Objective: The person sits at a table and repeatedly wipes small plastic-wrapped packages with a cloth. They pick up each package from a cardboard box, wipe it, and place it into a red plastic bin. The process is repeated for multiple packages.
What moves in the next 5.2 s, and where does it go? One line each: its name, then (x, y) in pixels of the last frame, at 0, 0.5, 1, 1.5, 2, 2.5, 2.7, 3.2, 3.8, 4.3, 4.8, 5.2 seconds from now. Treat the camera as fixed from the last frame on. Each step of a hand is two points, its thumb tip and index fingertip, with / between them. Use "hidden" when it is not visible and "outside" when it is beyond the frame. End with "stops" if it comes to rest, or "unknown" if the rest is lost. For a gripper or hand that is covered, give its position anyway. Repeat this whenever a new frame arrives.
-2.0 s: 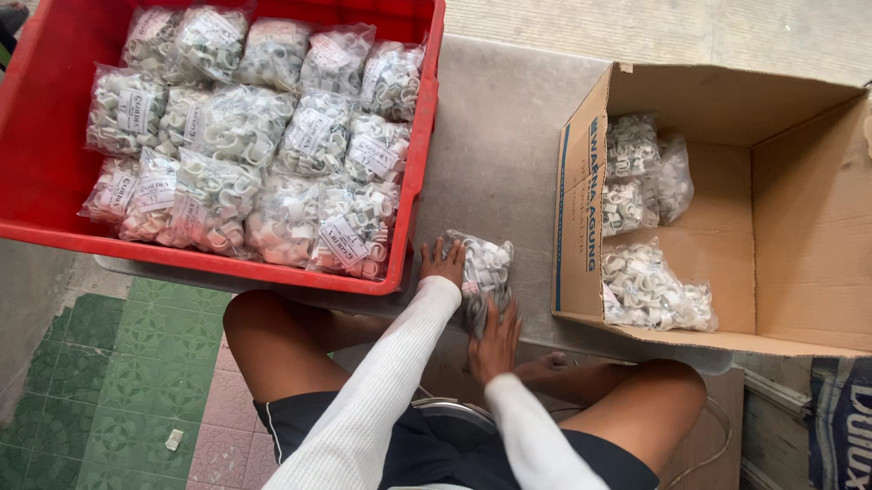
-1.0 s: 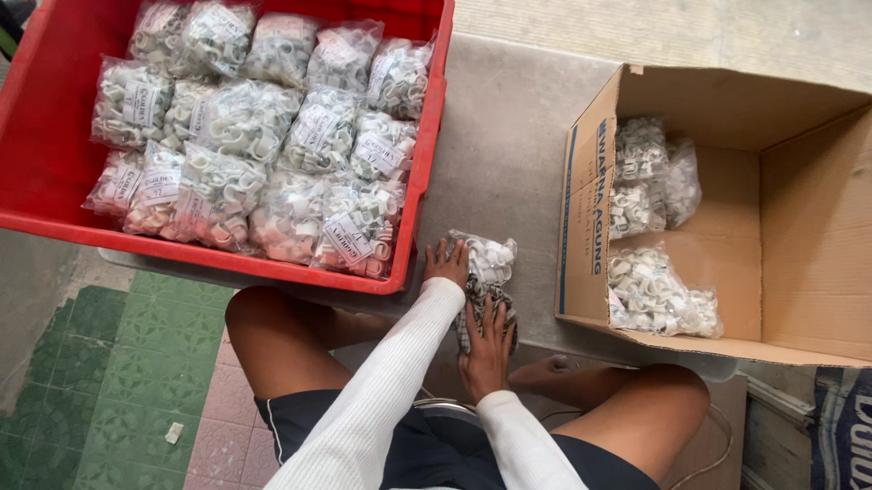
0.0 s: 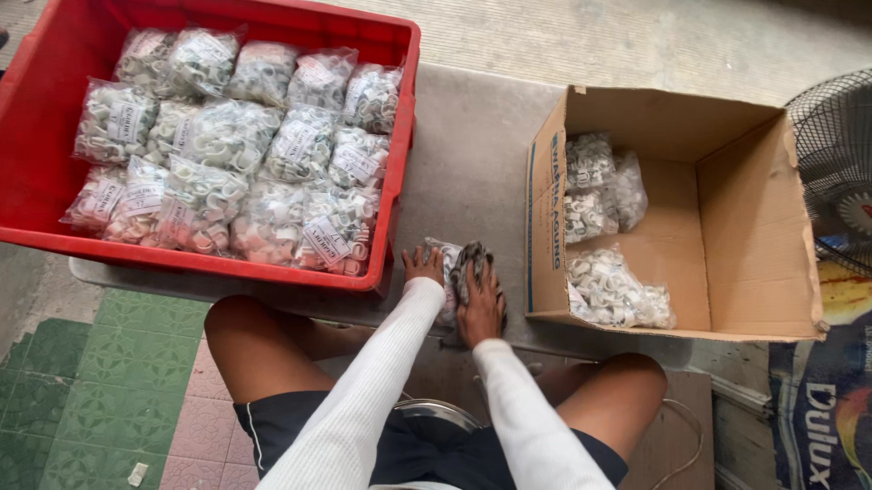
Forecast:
dark checkered cloth: (476, 272) (475, 314) (458, 295) (469, 295) (475, 298) (472, 279) (456, 304) (472, 304) (463, 312) (452, 318) (449, 323) (469, 290)
clear bag of white clips: (444, 278) (453, 275) (440, 291) (443, 288) (450, 290) (445, 286) (457, 284) (442, 295) (452, 285) (451, 281) (451, 281) (443, 284)
left hand: (431, 269)/(438, 254) (445, 282)/(432, 257) (434, 270)/(440, 260) (433, 271)/(443, 262) (434, 283)/(444, 261) (434, 271)/(443, 262) (432, 274)/(443, 263) stops
right hand: (463, 309)/(468, 263) (489, 310)/(493, 293) (467, 309)/(469, 269) (475, 297)/(477, 263) (482, 308)/(486, 273) (465, 290)/(473, 258) (453, 339)/(433, 298) (475, 320)/(472, 289) (443, 338)/(450, 300) (435, 363)/(433, 312) (416, 349)/(426, 311) (443, 296)/(459, 279)

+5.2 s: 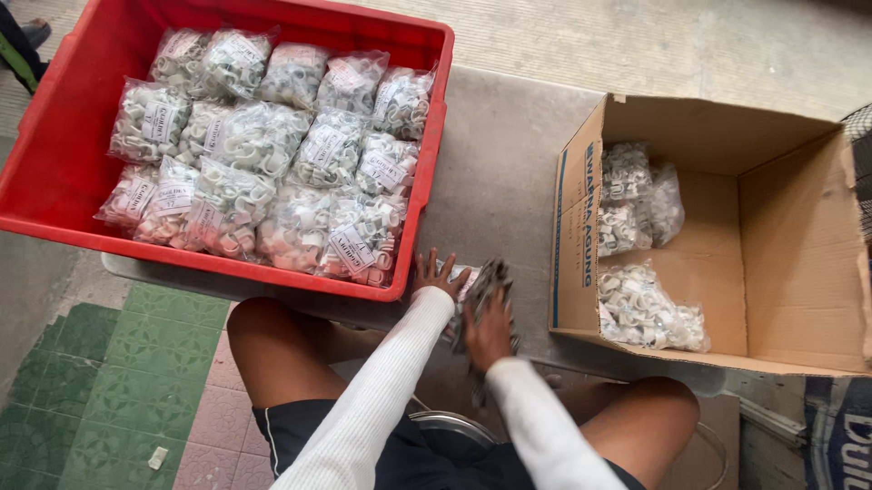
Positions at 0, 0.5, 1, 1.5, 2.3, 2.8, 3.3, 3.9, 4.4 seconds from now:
dark checkered cloth: (490, 302) (491, 305) (495, 299) (494, 291) (519, 327) (510, 289) (514, 283) (520, 279) (511, 285)
right hand: (463, 306)/(480, 289) (474, 298)/(489, 285) (476, 291)/(490, 279) (477, 267)/(494, 259) (545, 299)/(538, 323) (486, 282)/(504, 275) (500, 285)/(508, 274) (490, 296)/(493, 277) (486, 304)/(496, 292)

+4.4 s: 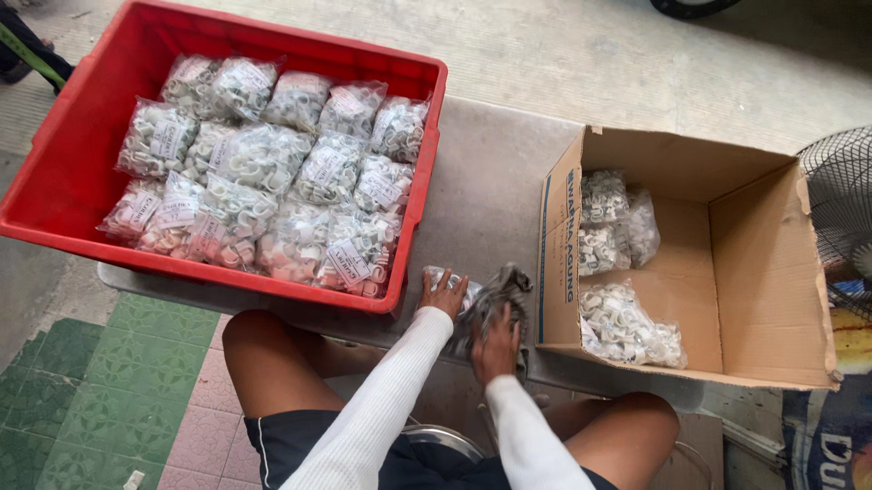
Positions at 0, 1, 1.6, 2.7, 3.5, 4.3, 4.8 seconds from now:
dark checkered cloth: (499, 302) (497, 299) (494, 301) (515, 339) (510, 313) (507, 318) (507, 329)
clear bag of white clips: (455, 294) (447, 287) (447, 288) (458, 307) (454, 309) (481, 275) (466, 305)
left hand: (452, 298)/(467, 278) (455, 294)/(468, 279) (456, 297)/(468, 277) (441, 294)/(433, 283) (444, 306)/(458, 288) (451, 234)/(440, 235) (457, 337)/(457, 282)
right hand: (475, 321)/(484, 309) (484, 335)/(489, 308) (472, 341)/(479, 318) (507, 328)/(502, 311) (461, 308)/(478, 286) (517, 285)/(514, 265) (513, 298)/(523, 282)

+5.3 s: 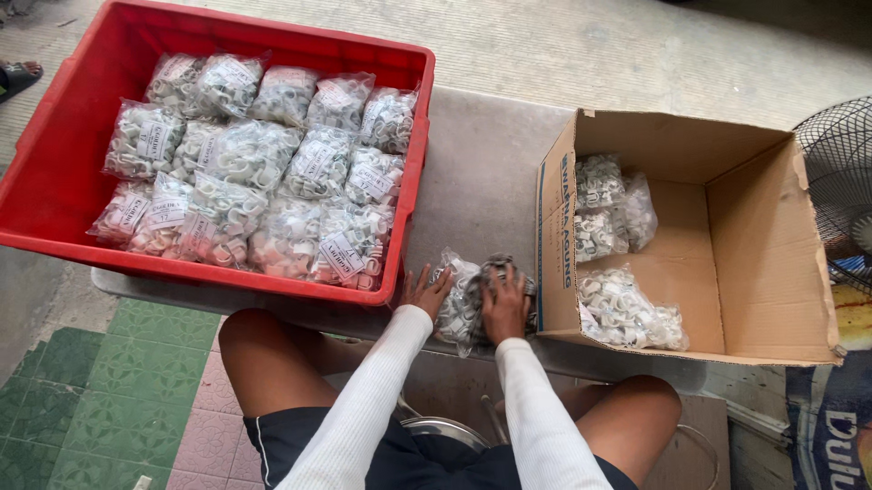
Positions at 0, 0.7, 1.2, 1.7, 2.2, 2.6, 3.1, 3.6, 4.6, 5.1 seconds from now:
dark checkered cloth: (503, 286) (485, 321) (481, 326) (489, 328) (470, 298) (498, 284) stops
clear bag of white clips: (459, 299) (465, 284) (470, 287) (459, 294) (447, 306) (459, 303) (477, 288) (466, 297) (443, 292) (442, 291)
left hand: (441, 336)/(453, 275) (432, 301)/(448, 279) (431, 303)/(439, 291) (443, 285)/(446, 272) (429, 301)/(439, 285) (442, 291)/(442, 287) (506, 256)/(475, 235) (485, 286)/(448, 277) (431, 290)/(444, 266) (436, 280)/(448, 259)
right hand: (481, 287)/(489, 271) (451, 344)/(440, 316) (460, 338)/(450, 309) (480, 309)/(479, 298) (451, 323)/(446, 300) (459, 356)/(456, 300) (470, 304)/(474, 287) (471, 312)/(490, 291) (450, 337)/(444, 261) (450, 324)/(447, 264)

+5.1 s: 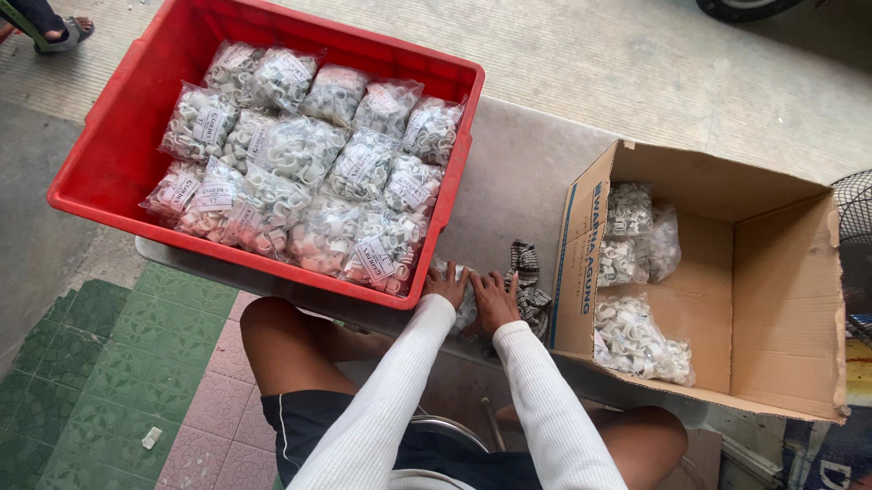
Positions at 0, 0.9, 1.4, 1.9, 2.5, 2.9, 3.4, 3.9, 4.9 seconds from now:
clear bag of white clips: (461, 297) (467, 306) (519, 246) (501, 236) (395, 179) (240, 164) (175, 186) (176, 181) (179, 179)
left hand: (454, 285)/(469, 266) (460, 296)/(478, 275) (498, 253)/(544, 211) (485, 224)/(528, 192) (387, 170)/(428, 123) (232, 165)/(264, 118) (158, 190)/(189, 143) (206, 228)/(170, 168) (190, 175)/(171, 154)
right hand: (465, 330)/(469, 273) (469, 343)/(478, 284) (515, 292)/(540, 218) (494, 277)/(519, 202) (391, 227)/(411, 146) (248, 214)/(259, 133) (173, 232)/(184, 161) (186, 208)/(186, 167) (226, 214)/(200, 170)

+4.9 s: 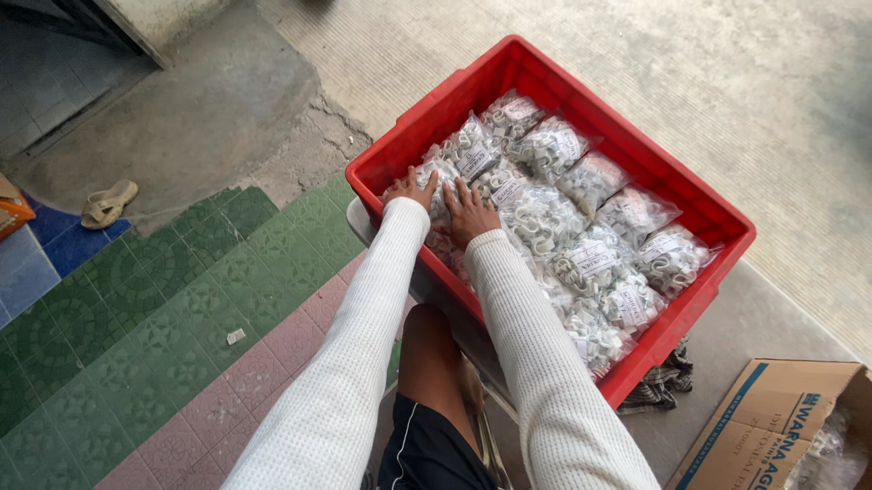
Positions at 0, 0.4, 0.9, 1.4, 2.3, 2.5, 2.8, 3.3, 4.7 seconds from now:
dark checkered cloth: (659, 381) (659, 381) (659, 381) (659, 381) (659, 381) (659, 381) (659, 381) (659, 381) (643, 362)
clear bag of white clips: outside outside outside outside outside outside outside outside (596, 423)
left hand: (441, 188)/(431, 163) (432, 201)/(436, 186) (524, 253)/(531, 231) (710, 389)/(725, 369) outside outside outside outside (577, 458)/(602, 398)
right hand: (442, 228)/(443, 184) (445, 231)/(443, 198) (531, 265)/(538, 232) (759, 425)/(766, 399) outside outside outside outside (616, 382)/(640, 375)

